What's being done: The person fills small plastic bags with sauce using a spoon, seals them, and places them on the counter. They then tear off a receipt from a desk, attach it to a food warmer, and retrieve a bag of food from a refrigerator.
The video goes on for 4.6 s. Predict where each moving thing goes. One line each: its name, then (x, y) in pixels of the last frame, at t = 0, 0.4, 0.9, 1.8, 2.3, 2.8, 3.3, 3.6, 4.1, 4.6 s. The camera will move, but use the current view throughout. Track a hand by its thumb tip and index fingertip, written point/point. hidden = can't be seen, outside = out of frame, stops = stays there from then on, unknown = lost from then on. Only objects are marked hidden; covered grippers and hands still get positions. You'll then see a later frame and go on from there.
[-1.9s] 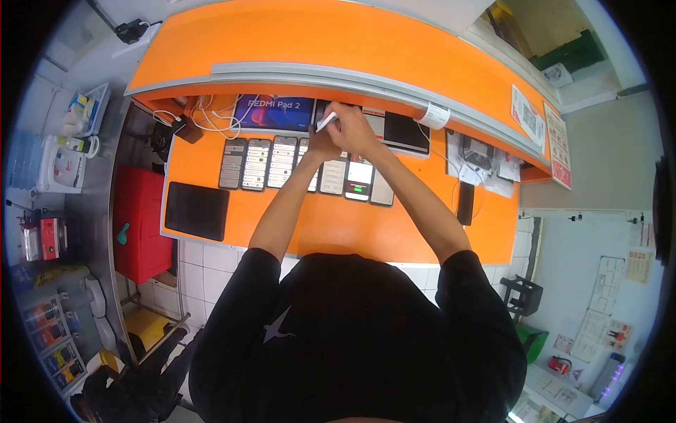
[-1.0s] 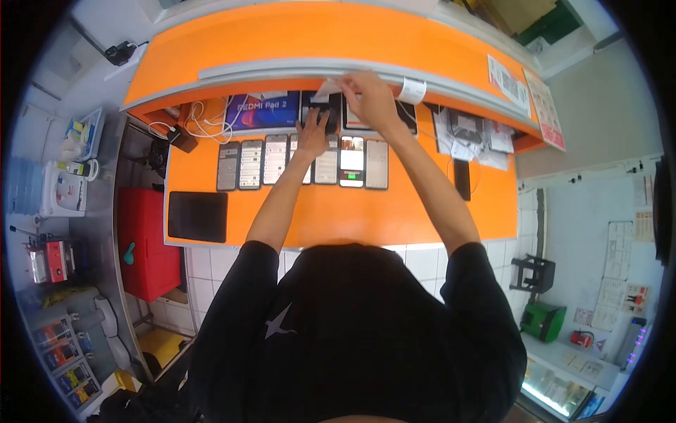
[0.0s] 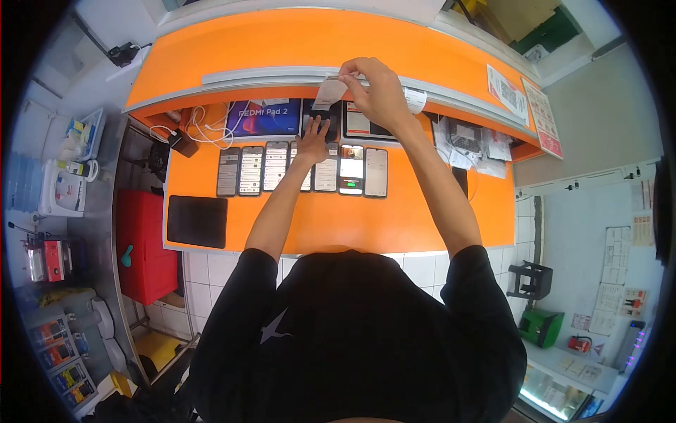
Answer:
long white paper receipt: (330, 93) (337, 110) (451, 208) (541, 379) (523, 412) (531, 418) outside outside outside outside
left hand: (324, 150)/(327, 120) (322, 151)/(326, 121) (435, 169)/(443, 163) (493, 383)/(493, 384) (498, 393)/(494, 394) (520, 394)/(516, 396) (519, 403)/(515, 405) (516, 416)/(513, 417) outside outside
right hand: (344, 79)/(347, 73) (370, 126)/(368, 123) (476, 196)/(475, 195) (570, 378)/(570, 376) outside outside outside outside outside outside

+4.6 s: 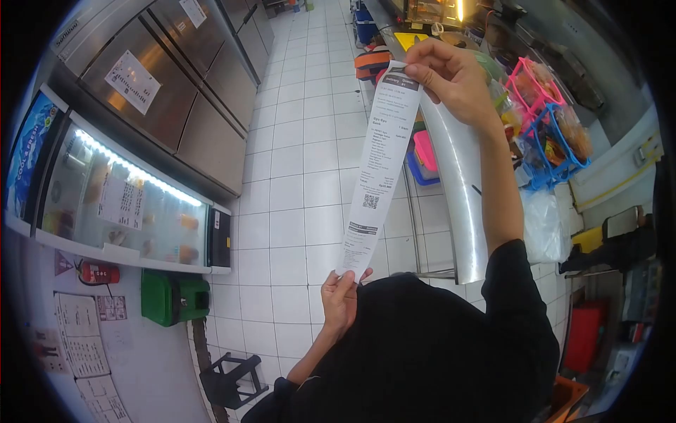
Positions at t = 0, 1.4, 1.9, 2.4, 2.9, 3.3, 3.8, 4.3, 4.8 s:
long white paper receipt: (379, 169) (336, 118) (339, 43) (322, 12) outside outside outside outside (315, 3)
left hand: (350, 274)/(354, 264) (262, 175)/(257, 176) (286, 93)/(282, 95) (284, 47)/(281, 47) (307, 11)/(304, 12) outside outside outside (319, 4)/(321, 9)
right hand: (411, 69)/(408, 68) (397, 71)/(397, 72) (370, 10)/(370, 12) outside outside outside outside outside outside

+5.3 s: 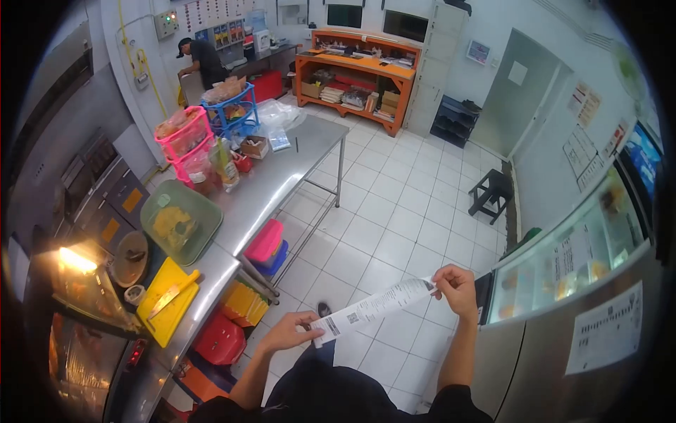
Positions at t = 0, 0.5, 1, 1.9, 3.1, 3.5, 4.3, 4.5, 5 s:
long white paper receipt: (375, 307) (432, 204) (419, 107) (316, 68) (221, 68) (212, 62) (184, 74) (183, 76) (183, 79)
left hand: (324, 333)/(325, 327) (396, 226)/(397, 227) (385, 115)/(385, 118) (323, 74)/(325, 74) (205, 86)/(203, 85) (211, 63)/(206, 64) (181, 74)/(183, 75) (179, 75)/(181, 75) (177, 78)/(178, 78)
right hand: (437, 278)/(434, 280) (463, 182)/(463, 184) (451, 101)/(451, 101) (338, 66)/(336, 67) (229, 57)/(229, 58) (205, 57)/(205, 58) (196, 72)/(189, 73) (197, 75)/(190, 75) (203, 77)/(198, 78)

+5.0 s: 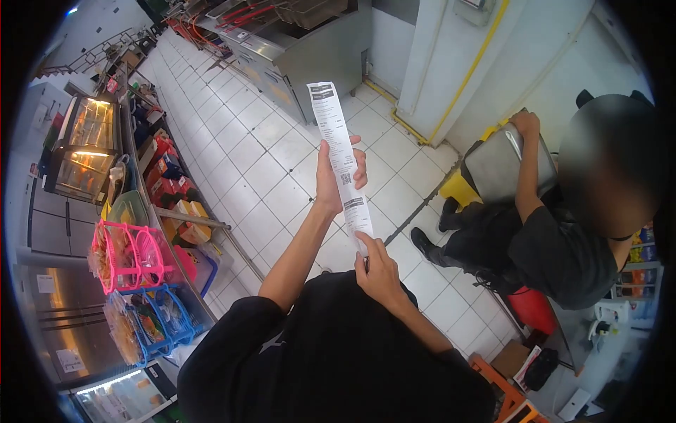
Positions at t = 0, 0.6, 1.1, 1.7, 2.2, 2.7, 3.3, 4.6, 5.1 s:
long white paper receipt: (342, 166) (348, 171) (348, 173) (350, 174) (353, 176) (355, 177) (352, 182) (359, 176) (332, 196)
left hand: (323, 141)/(358, 139) (330, 142)/(364, 141) (329, 145)/(361, 145) (330, 145)/(365, 144) (335, 148)/(368, 146) (337, 148)/(370, 147) (330, 118)/(361, 116) (341, 157)/(377, 156) (286, 155)/(335, 138)
right hand: (362, 257)/(361, 233) (362, 260)/(367, 253) (363, 259)/(367, 255) (363, 260)/(366, 256) (365, 263)/(369, 259) (367, 264)/(371, 260) (369, 269)/(372, 263) (372, 266)/(376, 262) (375, 285)/(377, 278)

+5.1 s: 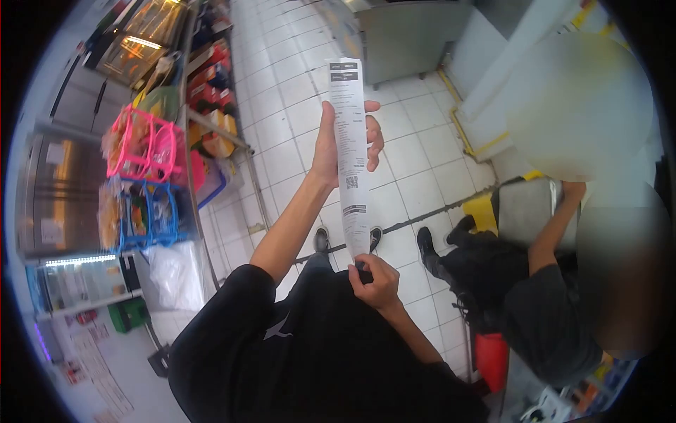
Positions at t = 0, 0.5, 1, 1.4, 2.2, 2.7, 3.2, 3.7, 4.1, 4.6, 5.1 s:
long white paper receipt: (351, 161) (268, 269) (209, 372) (172, 354) (111, 322) (85, 302) (68, 248) (62, 194) (66, 152) (81, 103) (94, 79)
left hand: (319, 102)/(377, 105) (190, 262)/(247, 241) (210, 403)/(208, 385) (167, 371)/(171, 364) (114, 330)/(120, 329) (103, 325)/(107, 328) (81, 273)/(83, 275) (71, 217)/(73, 220) (71, 173)/(73, 176) (82, 123)/(84, 126) (95, 99)/(96, 102)
right hand: (356, 266)/(361, 260) (308, 325)/(307, 318) (259, 401)/(262, 399) (220, 391)/(231, 394) (90, 308)/(95, 309) (66, 292)/(69, 288) (54, 237)/(57, 237) (51, 184)/(54, 182) (57, 141)/(60, 138) (75, 90)/(76, 87) (88, 65)/(88, 67)

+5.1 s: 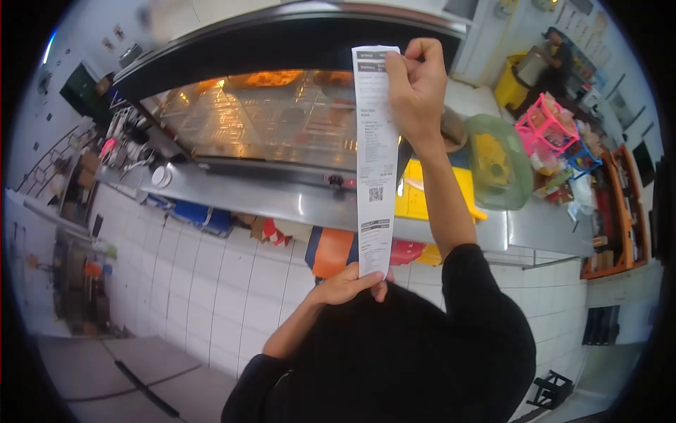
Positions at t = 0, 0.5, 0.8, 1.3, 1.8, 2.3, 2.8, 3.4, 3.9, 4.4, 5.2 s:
long white paper receipt: (377, 164) (334, 131) (316, 115) (326, 122) (331, 84) (340, 32) hidden hidden hidden hidden hidden
left hand: (380, 273)/(390, 277) (351, 46)/(351, 28) (367, 40)/(360, 22) (366, 36)/(356, 14) (352, 32)/(345, 9) (353, 28)/(332, 7) (478, 358)/(481, 357) (452, 335)/(448, 332) (556, 346)/(553, 347) (558, 353)/(553, 354) (564, 404)/(561, 403)
right hand: (388, 52)/(407, 60) (389, 22)/(397, 16) (392, 17)/(394, 10) (382, 14)/(385, 11) (364, 19)/(369, 8) (384, 234)/(385, 235) (390, 390)/(377, 390) (422, 404)/(418, 401) outside/(501, 421) unknown

